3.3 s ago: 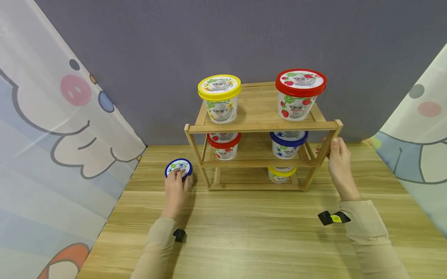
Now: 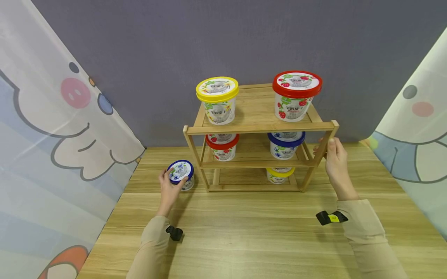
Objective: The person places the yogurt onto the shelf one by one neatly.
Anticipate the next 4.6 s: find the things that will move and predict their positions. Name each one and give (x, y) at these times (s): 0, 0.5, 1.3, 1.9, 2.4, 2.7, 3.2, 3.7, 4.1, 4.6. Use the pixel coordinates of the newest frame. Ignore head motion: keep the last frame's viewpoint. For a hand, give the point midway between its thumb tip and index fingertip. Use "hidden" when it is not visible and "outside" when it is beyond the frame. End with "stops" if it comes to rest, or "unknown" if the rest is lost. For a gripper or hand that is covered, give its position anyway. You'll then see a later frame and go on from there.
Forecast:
white yogurt tub with blue lid: (181, 174) (181, 174) (180, 175) (175, 175) (174, 178) (177, 180) (192, 183) (210, 185) (220, 187) (225, 186)
left hand: (176, 175) (177, 174) (176, 174) (170, 176) (169, 180) (172, 183) (188, 186) (208, 188) (219, 190) (222, 188)

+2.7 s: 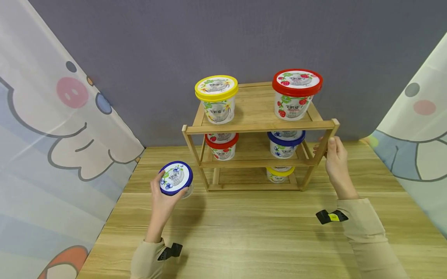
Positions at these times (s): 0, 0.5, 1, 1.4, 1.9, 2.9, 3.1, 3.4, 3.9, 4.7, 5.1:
white yogurt tub with blue lid: (177, 180) (191, 183) (209, 185) (220, 187) (225, 186) (230, 178) (230, 177) stops
left hand: (171, 182) (187, 186) (207, 188) (218, 190) (222, 188) (228, 176) (231, 173) stops

